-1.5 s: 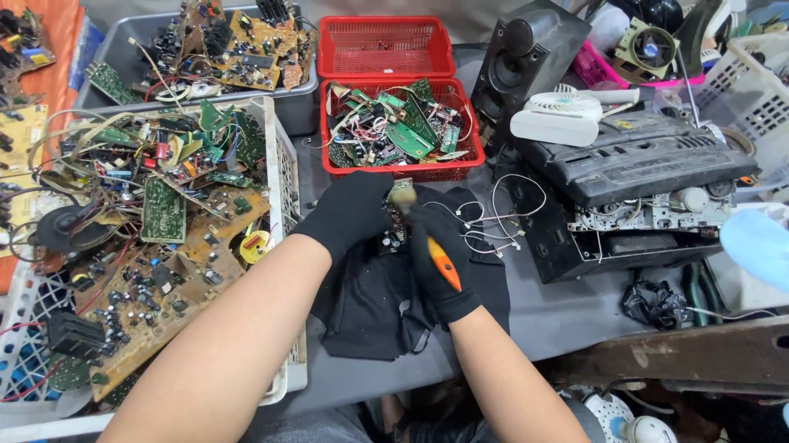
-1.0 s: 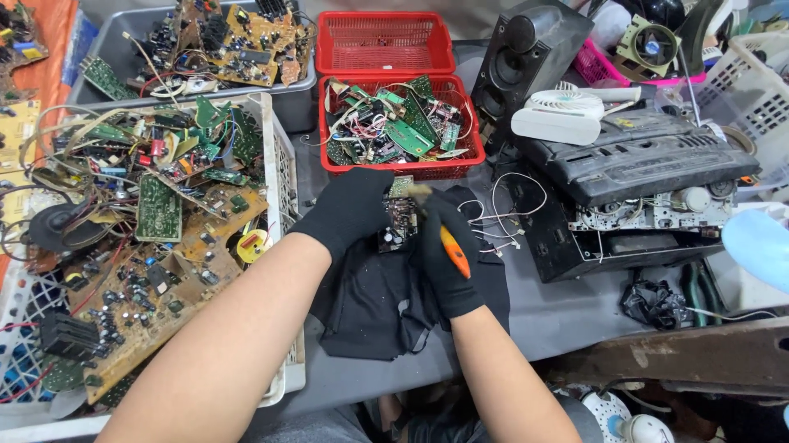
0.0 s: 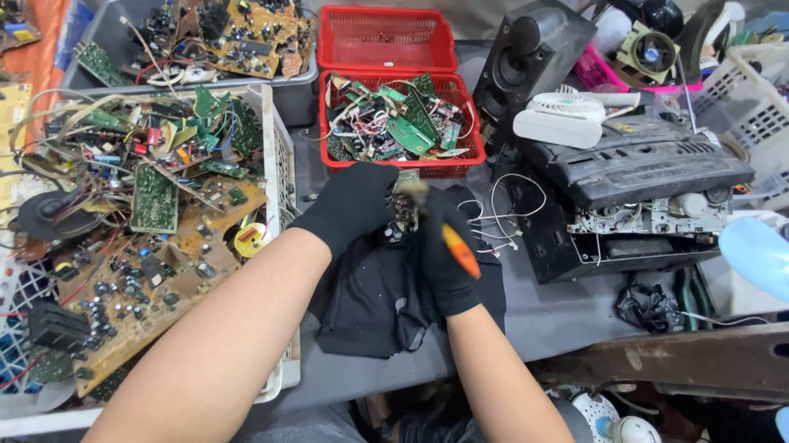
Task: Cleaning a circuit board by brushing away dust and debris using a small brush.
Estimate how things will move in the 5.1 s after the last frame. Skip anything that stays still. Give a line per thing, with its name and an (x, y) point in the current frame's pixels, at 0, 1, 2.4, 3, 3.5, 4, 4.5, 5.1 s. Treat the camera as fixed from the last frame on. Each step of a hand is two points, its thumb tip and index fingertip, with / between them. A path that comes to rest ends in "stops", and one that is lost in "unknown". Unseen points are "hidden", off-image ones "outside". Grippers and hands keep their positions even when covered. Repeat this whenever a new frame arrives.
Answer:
small brush with orange handle: (445, 231) (438, 236) (433, 238) (440, 235) (431, 245) (431, 245) (448, 233) (445, 237)
left hand: (392, 209)/(397, 177) (390, 213)/(389, 173) (385, 213)/(384, 190) (382, 211)/(383, 172) (392, 213)/(376, 176) (386, 216)/(386, 174) (388, 215)/(388, 170) (390, 211)/(387, 163)
right hand: (417, 192)/(433, 187) (423, 205)/(411, 204) (413, 210)/(410, 212) (422, 212)/(415, 211) (412, 219)/(398, 228) (401, 223)/(393, 233) (434, 208)/(424, 213) (420, 216)/(415, 221)

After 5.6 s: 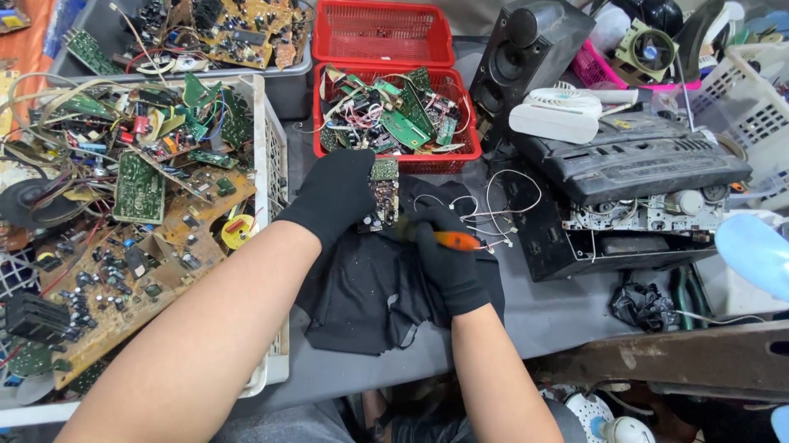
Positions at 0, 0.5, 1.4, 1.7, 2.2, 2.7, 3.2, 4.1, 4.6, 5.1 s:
small brush with orange handle: (435, 236) (441, 239) (432, 237) (415, 241) (417, 244) (422, 241) (411, 237) (414, 238) (412, 236) (397, 246)
left hand: (371, 193)/(372, 157) (372, 194)/(368, 155) (359, 190)/(362, 172) (356, 188)/(358, 181) (360, 183)/(362, 168) (364, 184)/(371, 155) stops
right hand: (418, 225)/(413, 217) (431, 217)/(424, 205) (404, 225)/(405, 213) (395, 230)/(394, 215) (395, 232)/(396, 217) (395, 226)/(401, 210) (393, 228)/(393, 213) (382, 226)/(385, 215) (384, 231)/(390, 214) (370, 245)/(372, 230)

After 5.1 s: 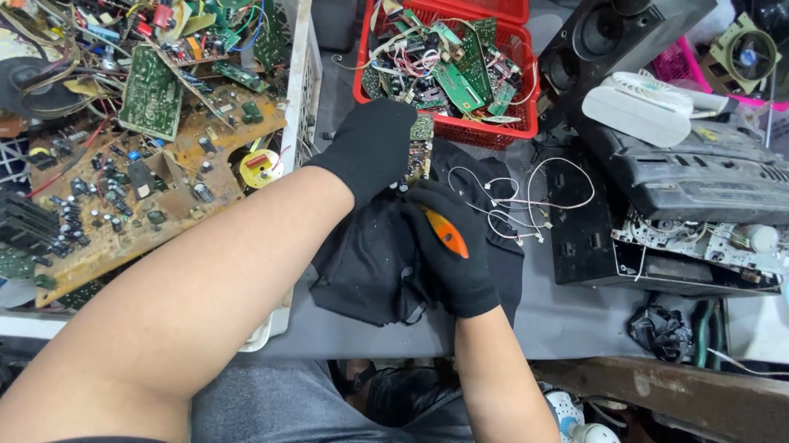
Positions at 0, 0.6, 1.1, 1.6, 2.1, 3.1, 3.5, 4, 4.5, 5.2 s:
small green circuit board: (419, 150) (419, 149) (423, 144) (423, 148) (467, 132) (468, 175) (482, 176) (519, 174) (470, 172) (481, 170)
small brush with orange handle: (434, 219) (440, 218) (430, 217) (442, 212) (488, 199) (493, 203) (493, 202) (499, 195) (492, 198) (510, 200)
left hand: (406, 141)/(413, 110) (407, 134)/(414, 103) (407, 134)/(414, 104) (414, 146)/(425, 116) (435, 147)/(458, 115) (438, 157)/(453, 136) (459, 178)/(484, 137) (446, 147)/(485, 123) (455, 194)/(473, 138) (457, 188)/(473, 161)
right hand: (403, 212)/(409, 195) (417, 210)/(418, 196) (402, 206)/(402, 194) (419, 195)/(424, 183) (489, 177)/(475, 169) (441, 195)/(462, 161) (451, 189)/(466, 163) (461, 208)/(468, 196) (472, 224)/(473, 214) (520, 172)/(506, 168)

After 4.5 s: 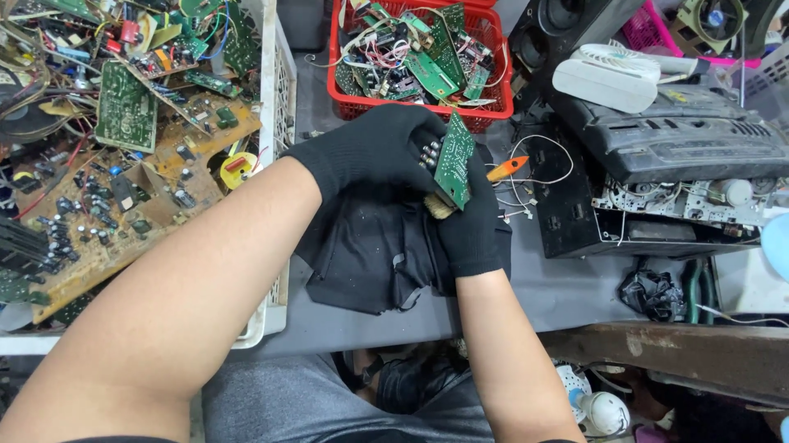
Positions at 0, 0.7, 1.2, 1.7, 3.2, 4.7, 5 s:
small green circuit board: (450, 161) (458, 158) (428, 168) (396, 187) (394, 177) stops
small brush with orange handle: (476, 185) (489, 184) (509, 187) (462, 195) (442, 208) (415, 219) (421, 210)
left hand: (435, 184)/(448, 127) (436, 178)/(449, 150) (402, 181)/(422, 150) (387, 176)/(388, 166) (373, 158)/(375, 163) (370, 172)/(371, 168) (369, 171)/(368, 166)
right hand: (459, 212)/(460, 203) (495, 156)/(482, 154) (495, 161)/(497, 157) (426, 181)/(432, 168) (410, 199)/(415, 187) (378, 208)/(383, 208) (389, 208)/(396, 208)

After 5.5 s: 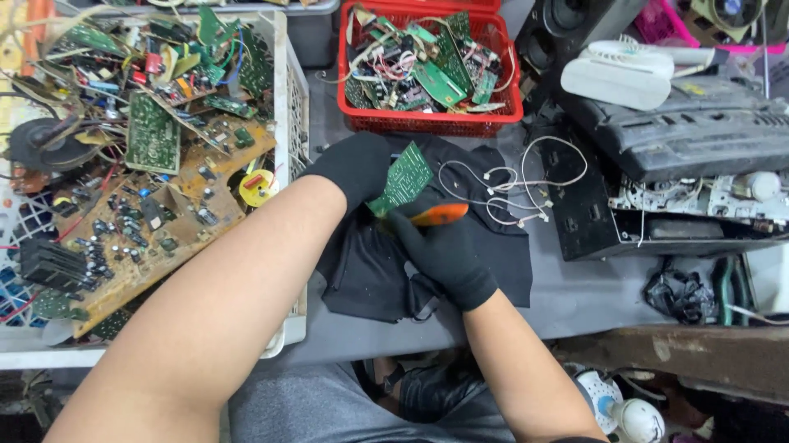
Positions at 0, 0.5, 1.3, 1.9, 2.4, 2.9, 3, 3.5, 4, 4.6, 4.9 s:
small brush with orange handle: (420, 218) (420, 222) (444, 203) (445, 202) (447, 206) (458, 196) (453, 197) (446, 194) (425, 211) (452, 185) (448, 187)
right hand: (389, 216)/(396, 215) (382, 216)/(388, 217) (402, 198)/(408, 198) (406, 197)/(409, 200) (406, 204)/(411, 197) (419, 181)/(436, 179) (403, 199)/(412, 195) (404, 191)/(410, 186) (398, 211)/(399, 192) (409, 166)/(423, 163) (401, 189)/(407, 177)

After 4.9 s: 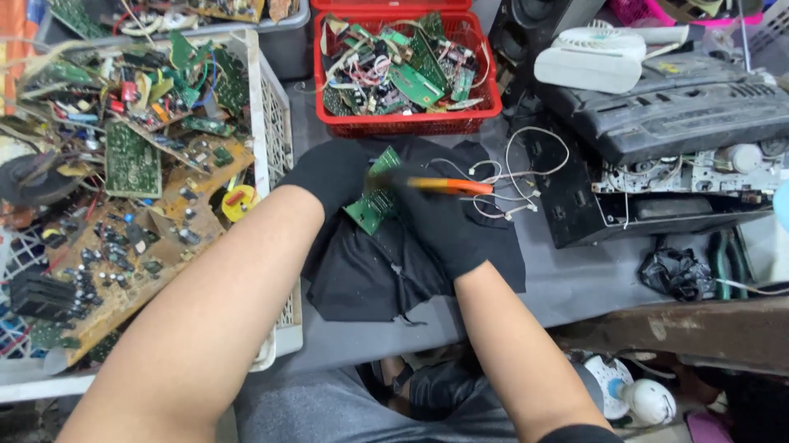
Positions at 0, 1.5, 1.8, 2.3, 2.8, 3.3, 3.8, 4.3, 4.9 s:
small green circuit board: (375, 191) (377, 184) (402, 176) (411, 157) (404, 167) (393, 197) (385, 188) (375, 190) (371, 191)
small brush with orange handle: (429, 183) (434, 188) (476, 178) (457, 182) (457, 176) (454, 174) (476, 179) (451, 192) (428, 196)
left hand: (366, 174)/(361, 175) (355, 176)/(351, 176) (389, 201)/(388, 179) (429, 146)/(382, 168) (428, 130)/(382, 138) (391, 188)/(429, 155) (382, 176)/(403, 148) (370, 177)/(383, 155) (366, 167)/(379, 155)
right hand: (383, 190)/(387, 178) (389, 183)/(389, 175) (424, 171)/(451, 145) (430, 163)/(444, 146) (427, 168)/(434, 162) (419, 170)/(427, 171) (446, 169)/(454, 150) (416, 178)/(426, 157) (402, 189)/(405, 182)

